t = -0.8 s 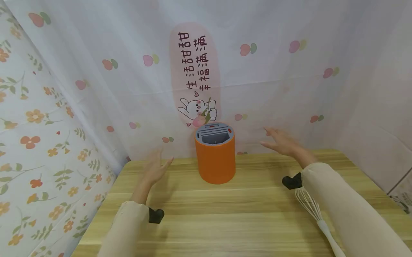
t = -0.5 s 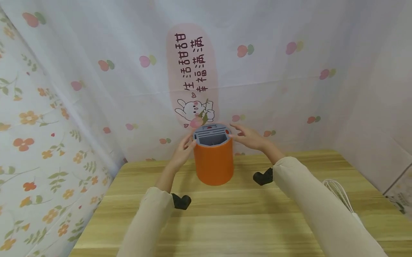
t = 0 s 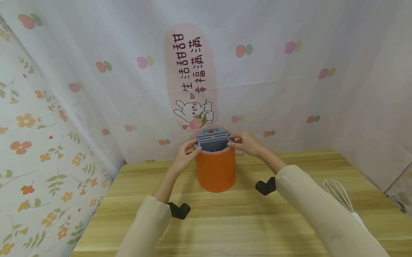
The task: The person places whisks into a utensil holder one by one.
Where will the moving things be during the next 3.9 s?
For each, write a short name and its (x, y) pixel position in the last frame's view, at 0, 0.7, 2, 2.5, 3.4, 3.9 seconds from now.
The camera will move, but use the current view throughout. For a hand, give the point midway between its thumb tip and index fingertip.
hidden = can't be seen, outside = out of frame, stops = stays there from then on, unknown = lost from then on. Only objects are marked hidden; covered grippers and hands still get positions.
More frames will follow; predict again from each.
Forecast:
orange utensil holder with gray top: (216, 161) (230, 182) (236, 192) stops
white whisk: (313, 217) (313, 217) (310, 214) (269, 159) (215, 167) (220, 170)
left hand: (202, 144) (215, 165) (218, 173) stops
right hand: (230, 141) (250, 166) (319, 224) (277, 173) (224, 179) (227, 178)

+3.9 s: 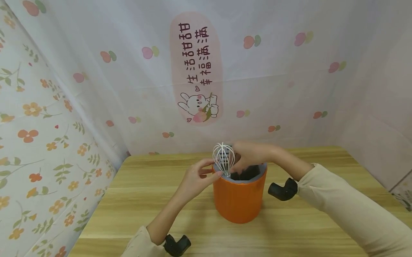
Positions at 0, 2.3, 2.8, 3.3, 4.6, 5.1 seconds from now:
white whisk: (225, 163) (238, 169) stops
white whisk: hidden (355, 210) (348, 204) hidden (295, 176) (262, 152)
right hand: (232, 172) (375, 222) (366, 215) unknown

